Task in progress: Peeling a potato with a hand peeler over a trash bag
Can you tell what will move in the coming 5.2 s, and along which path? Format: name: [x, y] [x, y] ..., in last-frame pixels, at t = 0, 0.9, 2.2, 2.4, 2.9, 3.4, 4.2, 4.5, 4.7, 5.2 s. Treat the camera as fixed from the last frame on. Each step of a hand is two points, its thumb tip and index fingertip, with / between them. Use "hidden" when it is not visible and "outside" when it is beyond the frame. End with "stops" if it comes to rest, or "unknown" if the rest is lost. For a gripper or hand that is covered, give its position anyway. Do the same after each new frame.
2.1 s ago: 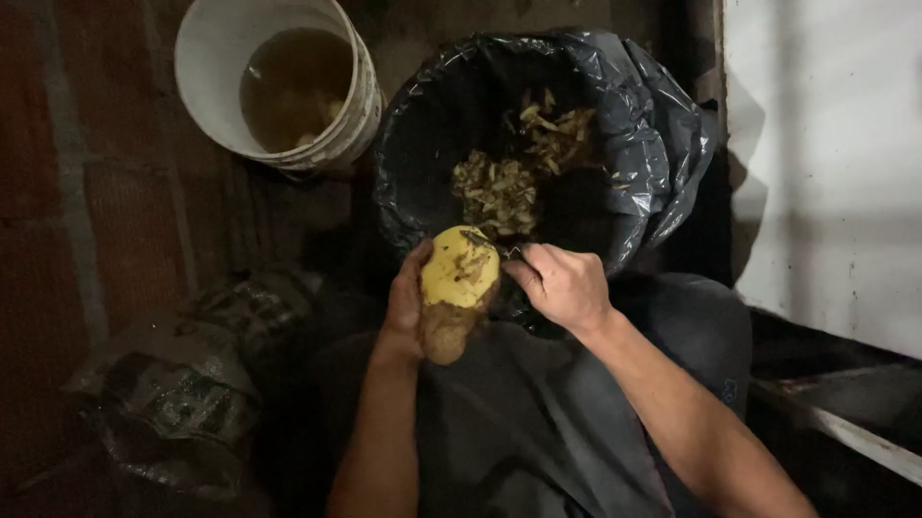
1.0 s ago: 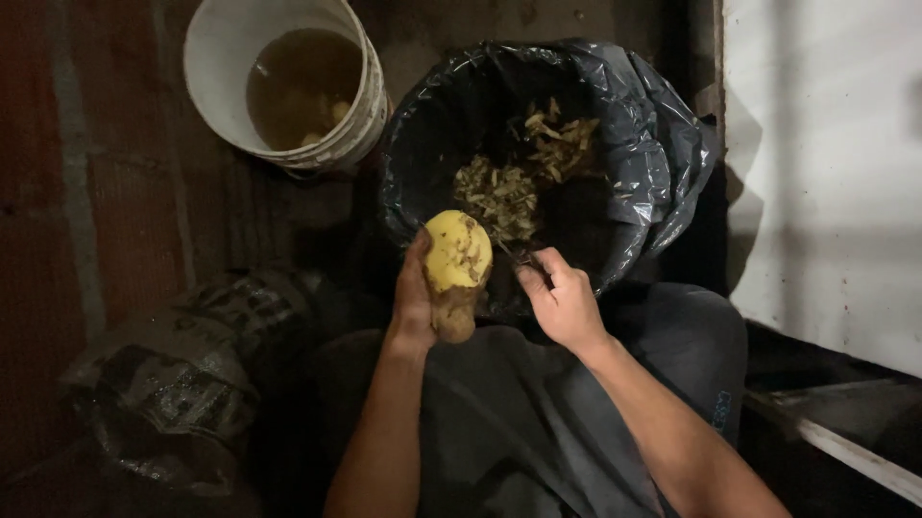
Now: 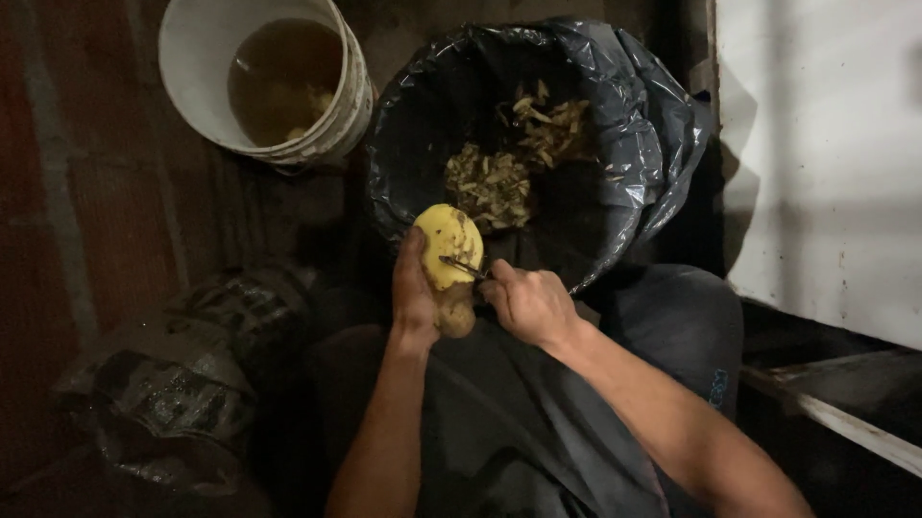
metal hand peeler: [473, 270] [519, 240] [468, 283] [467, 272] [462, 287] [525, 232] [501, 252] [510, 240] [477, 251] [513, 232]
left hand: [419, 216]/[445, 229] [416, 232]/[425, 232] [408, 222]/[443, 229] [409, 224]/[446, 228] [402, 241]/[429, 239] [406, 239]/[438, 239] [390, 225]/[431, 231] [401, 235]/[442, 236] [388, 236]/[431, 229] [407, 221]/[446, 228]
right hand: [493, 285]/[499, 284] [521, 249]/[524, 259] [486, 300]/[500, 292] [489, 286]/[504, 279] [480, 301]/[498, 293] [530, 238]/[543, 247] [509, 269]/[520, 271] [518, 254]/[527, 253] [499, 270]/[512, 267] [519, 244]/[529, 254]

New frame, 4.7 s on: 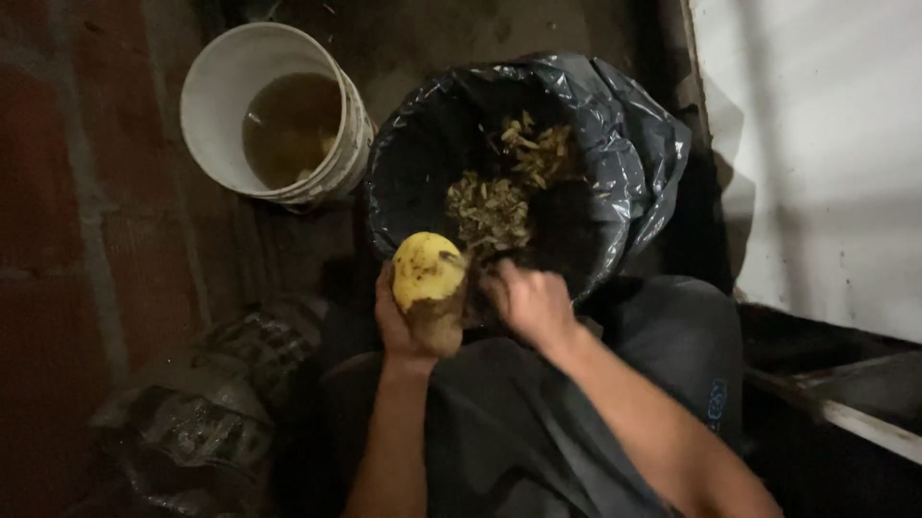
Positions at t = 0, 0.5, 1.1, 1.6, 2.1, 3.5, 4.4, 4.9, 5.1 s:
large potato: [431, 291] [436, 291] [430, 285] [426, 295] [447, 308] [437, 294] [431, 288] [437, 288] [449, 311]
metal hand peeler: [473, 268] [506, 248] [484, 274] [483, 262] [508, 246] [477, 261] [466, 311] [467, 292] [491, 247]
left hand: [385, 260]/[426, 250] [398, 244]/[437, 248] [390, 255]/[422, 250] [388, 265]/[422, 261] [406, 280]/[430, 287] [407, 268]/[437, 267] [414, 261]/[438, 261] [397, 264]/[435, 262] [415, 282]/[457, 284]
right hand: [494, 284]/[507, 280] [511, 258]/[523, 267] [493, 295]/[505, 292] [503, 283]/[511, 280] [513, 257]/[531, 263] [490, 280]/[516, 284] [472, 327]/[490, 312] [485, 301]/[493, 295] [505, 258]/[509, 260]

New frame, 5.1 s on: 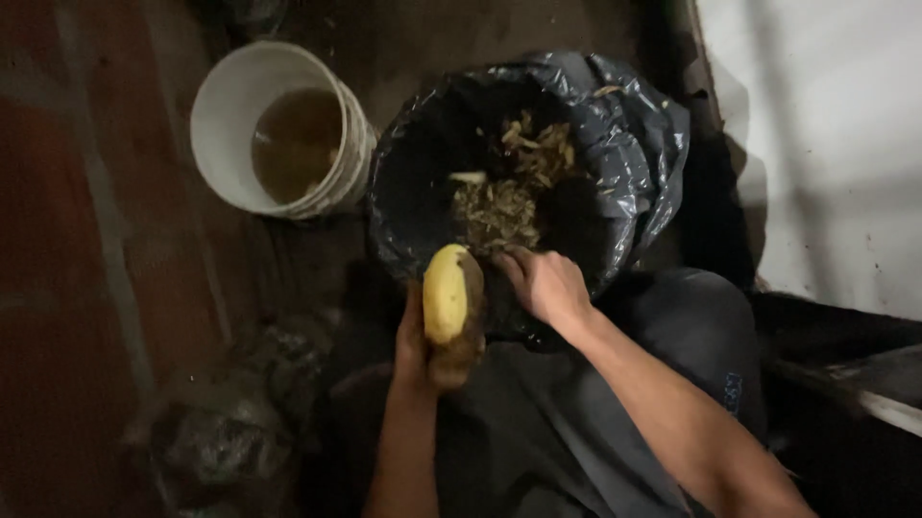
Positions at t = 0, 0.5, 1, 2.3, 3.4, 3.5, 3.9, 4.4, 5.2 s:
large potato: [452, 314] [446, 310] [441, 308] [441, 295] [440, 291] [446, 299] [457, 310] [428, 291] [435, 297]
metal hand peeler: [491, 249] [480, 268] [475, 269] [472, 313] [467, 303] [460, 289] [493, 259] [464, 324] [463, 263]
left hand: [417, 287]/[460, 287] [410, 285]/[446, 282] [415, 273]/[437, 269] [405, 271]/[439, 274] [398, 276]/[436, 258] [407, 278]/[449, 273] [424, 293]/[452, 280] [386, 267]/[422, 264] [399, 275]/[439, 271]
right hand: [505, 259]/[511, 261] [492, 284]/[503, 283] [485, 276]/[498, 285] [481, 321]/[494, 306] [482, 313]/[496, 306] [481, 298]/[495, 293] [500, 264]/[512, 270] [486, 337]/[497, 330] [479, 269]/[497, 280]

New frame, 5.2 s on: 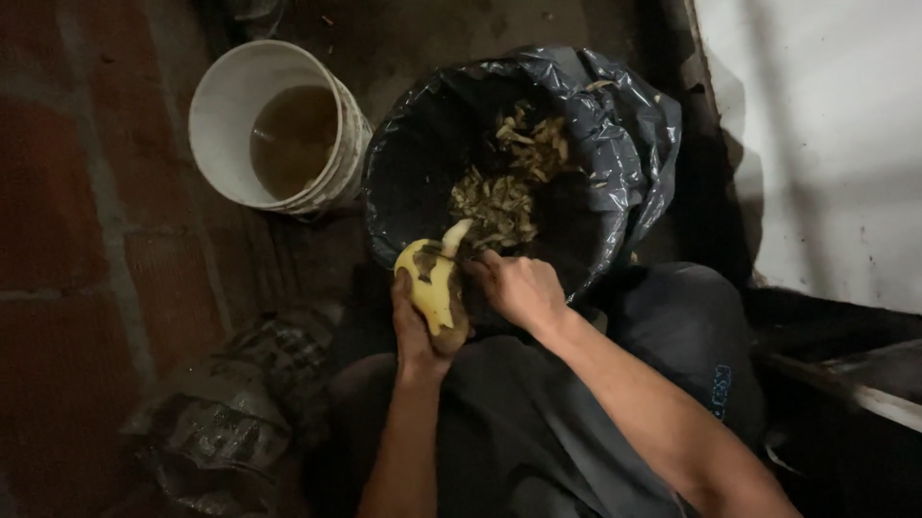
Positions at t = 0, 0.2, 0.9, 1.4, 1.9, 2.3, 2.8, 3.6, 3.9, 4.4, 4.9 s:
large potato: [434, 294] [432, 289] [418, 288] [414, 284] [425, 296] [414, 289] [421, 294] [415, 291] [458, 315] [459, 324] [464, 314]
metal hand peeler: [461, 259] [457, 256] [508, 256] [449, 314] [508, 237] [449, 316] [448, 297] [457, 302] [487, 244] [509, 232] [517, 229]
left hand: [397, 272]/[437, 267] [400, 264]/[429, 257] [379, 266]/[408, 253] [369, 262]/[409, 251] [375, 270]/[422, 260] [380, 262]/[421, 248] [371, 278]/[406, 257] [360, 288]/[394, 266] [408, 293]/[452, 281] [419, 304]/[454, 296] [421, 276]/[473, 295]
right hand: [476, 264]/[495, 275] [473, 265]/[483, 266] [512, 251]/[511, 262] [469, 318]/[481, 315] [508, 244]/[513, 244] [475, 321]/[483, 325] [480, 300]/[488, 309] [484, 309]/[493, 306] [494, 250]/[510, 256] [514, 244]/[527, 253] [526, 235]/[544, 247]

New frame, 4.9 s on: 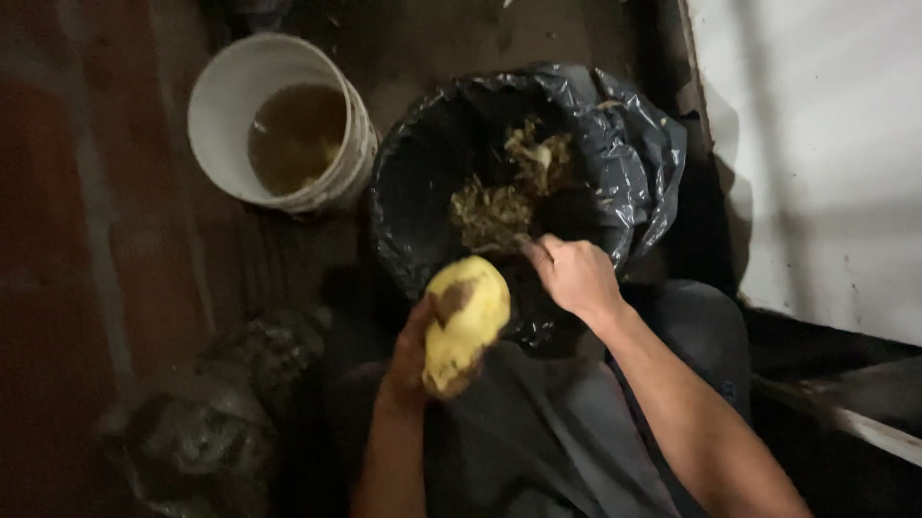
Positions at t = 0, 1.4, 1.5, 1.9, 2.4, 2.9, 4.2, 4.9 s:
large potato: [464, 324] [435, 291] [436, 291] [458, 277] [480, 305] [434, 281] [434, 289] [438, 303]
metal hand peeler: [520, 242] [499, 279] [498, 281] [515, 269] [519, 220] [465, 307] [511, 272] [505, 270]
left hand: [422, 283]/[474, 305] [398, 265]/[424, 263] [398, 266]/[423, 263] [382, 292]/[421, 256] [457, 291]/[490, 271] [400, 264]/[421, 256] [402, 285]/[413, 273] [405, 284]/[423, 274]
right hand: [529, 248]/[545, 262] [509, 285]/[513, 296] [507, 286]/[511, 298] [528, 264]/[510, 292] [538, 237]/[525, 247] [485, 325]/[486, 322] [509, 283]/[512, 291] [513, 281]/[519, 288]

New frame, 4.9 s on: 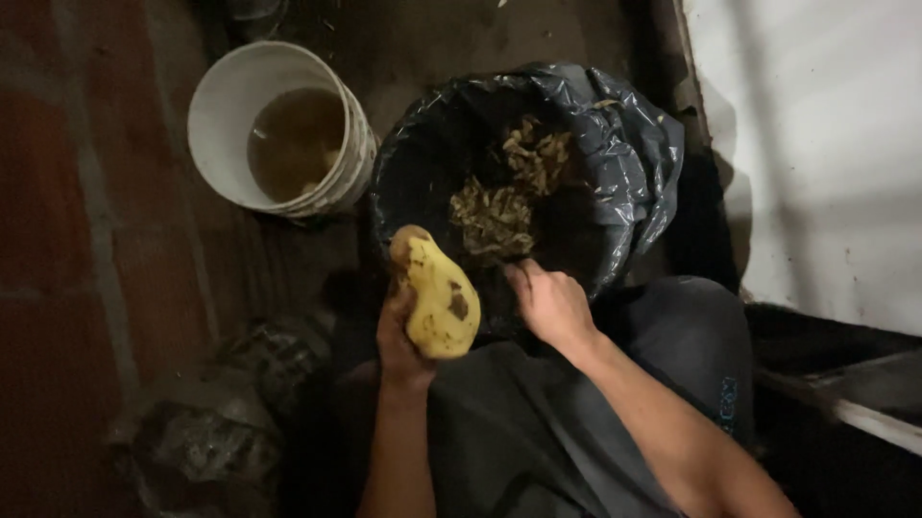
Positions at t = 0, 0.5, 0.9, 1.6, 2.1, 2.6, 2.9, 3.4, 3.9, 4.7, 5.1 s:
large potato: [436, 294] [451, 291] [451, 298] [457, 295] [456, 280] [452, 271] [455, 282] [443, 265] [435, 265] [457, 281] [458, 291]
metal hand peeler: [506, 260] [475, 272] [481, 281] [484, 279] [486, 303] [487, 274] [487, 273] [479, 320] [475, 286] [508, 265] [494, 288]
left hand: [403, 273]/[422, 263] [421, 274]/[438, 269] [423, 277]/[438, 283] [437, 266]/[453, 267] [419, 260]/[435, 261] [420, 254]/[436, 253] [424, 263]/[437, 264] [407, 253]/[422, 251] [415, 254]/[419, 246] [431, 263]/[449, 266] [438, 274]/[449, 287]
right hand: [513, 272]/[520, 279] [502, 280]/[504, 286] [507, 287]/[518, 288] [508, 290]/[519, 291] [507, 308]/[521, 302] [504, 290]/[516, 285] [506, 290]/[519, 287] [491, 329]/[512, 334] [495, 304]/[502, 304] [521, 273]/[519, 282] [504, 289]/[518, 295]

